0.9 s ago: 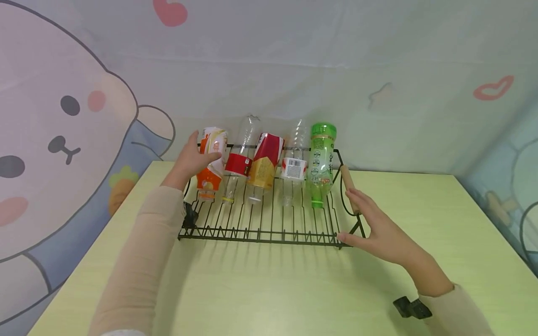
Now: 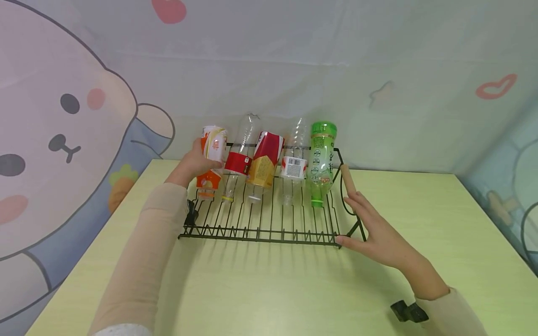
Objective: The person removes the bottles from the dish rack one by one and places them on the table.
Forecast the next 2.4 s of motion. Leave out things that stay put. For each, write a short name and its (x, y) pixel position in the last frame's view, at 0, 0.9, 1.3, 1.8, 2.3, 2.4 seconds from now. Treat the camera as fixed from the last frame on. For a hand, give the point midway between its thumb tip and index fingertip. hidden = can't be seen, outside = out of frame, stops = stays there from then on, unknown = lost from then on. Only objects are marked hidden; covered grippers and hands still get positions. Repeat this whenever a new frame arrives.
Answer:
orange and white bottle: (212, 161) (211, 160) (210, 154) (213, 146) (235, 137) (241, 138)
left hand: (214, 152) (214, 156) (212, 153) (213, 147) (232, 142) (237, 142)

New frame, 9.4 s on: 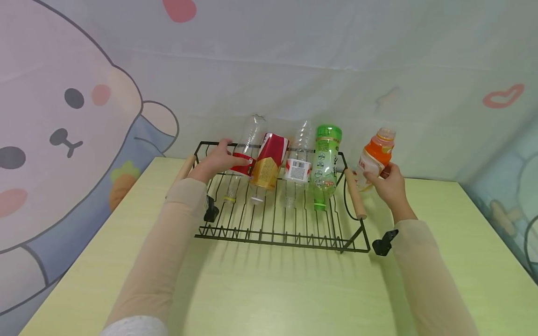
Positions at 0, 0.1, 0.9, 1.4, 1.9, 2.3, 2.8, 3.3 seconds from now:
clear cola bottle with red label: (244, 159) (244, 159) (244, 159) (244, 159) (242, 156) (236, 150) (231, 136) (248, 135)
left hand: (240, 152) (240, 152) (241, 157) (242, 159) (240, 158) (235, 152) (229, 141) (242, 138)

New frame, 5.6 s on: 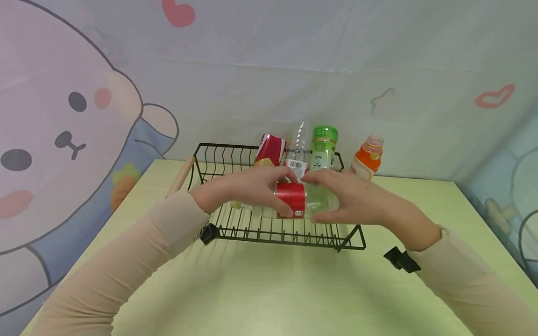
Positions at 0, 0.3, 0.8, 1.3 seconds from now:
clear cola bottle with red label: (293, 200) (294, 202) (298, 202) (314, 183)
left hand: (291, 198) (291, 200) (294, 198) (289, 176)
right hand: (303, 198) (303, 202) (306, 202) (322, 186)

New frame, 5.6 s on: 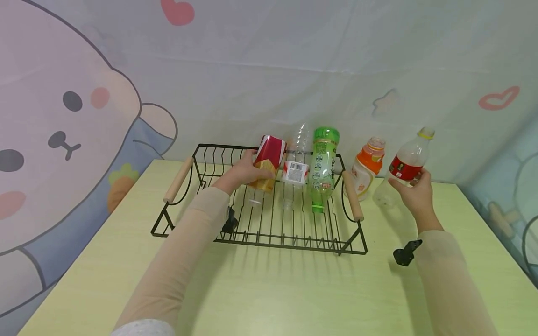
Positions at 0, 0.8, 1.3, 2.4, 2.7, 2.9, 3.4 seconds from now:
red and gold bottle: (266, 169) (266, 168) (265, 167) (262, 147) (263, 148) (265, 148) (276, 157)
left hand: (264, 163) (264, 165) (263, 164) (259, 146) (259, 147) (260, 148) (269, 157)
right hand: (394, 171) (392, 172) (396, 172) (438, 140) (436, 135) (429, 133) (404, 134)

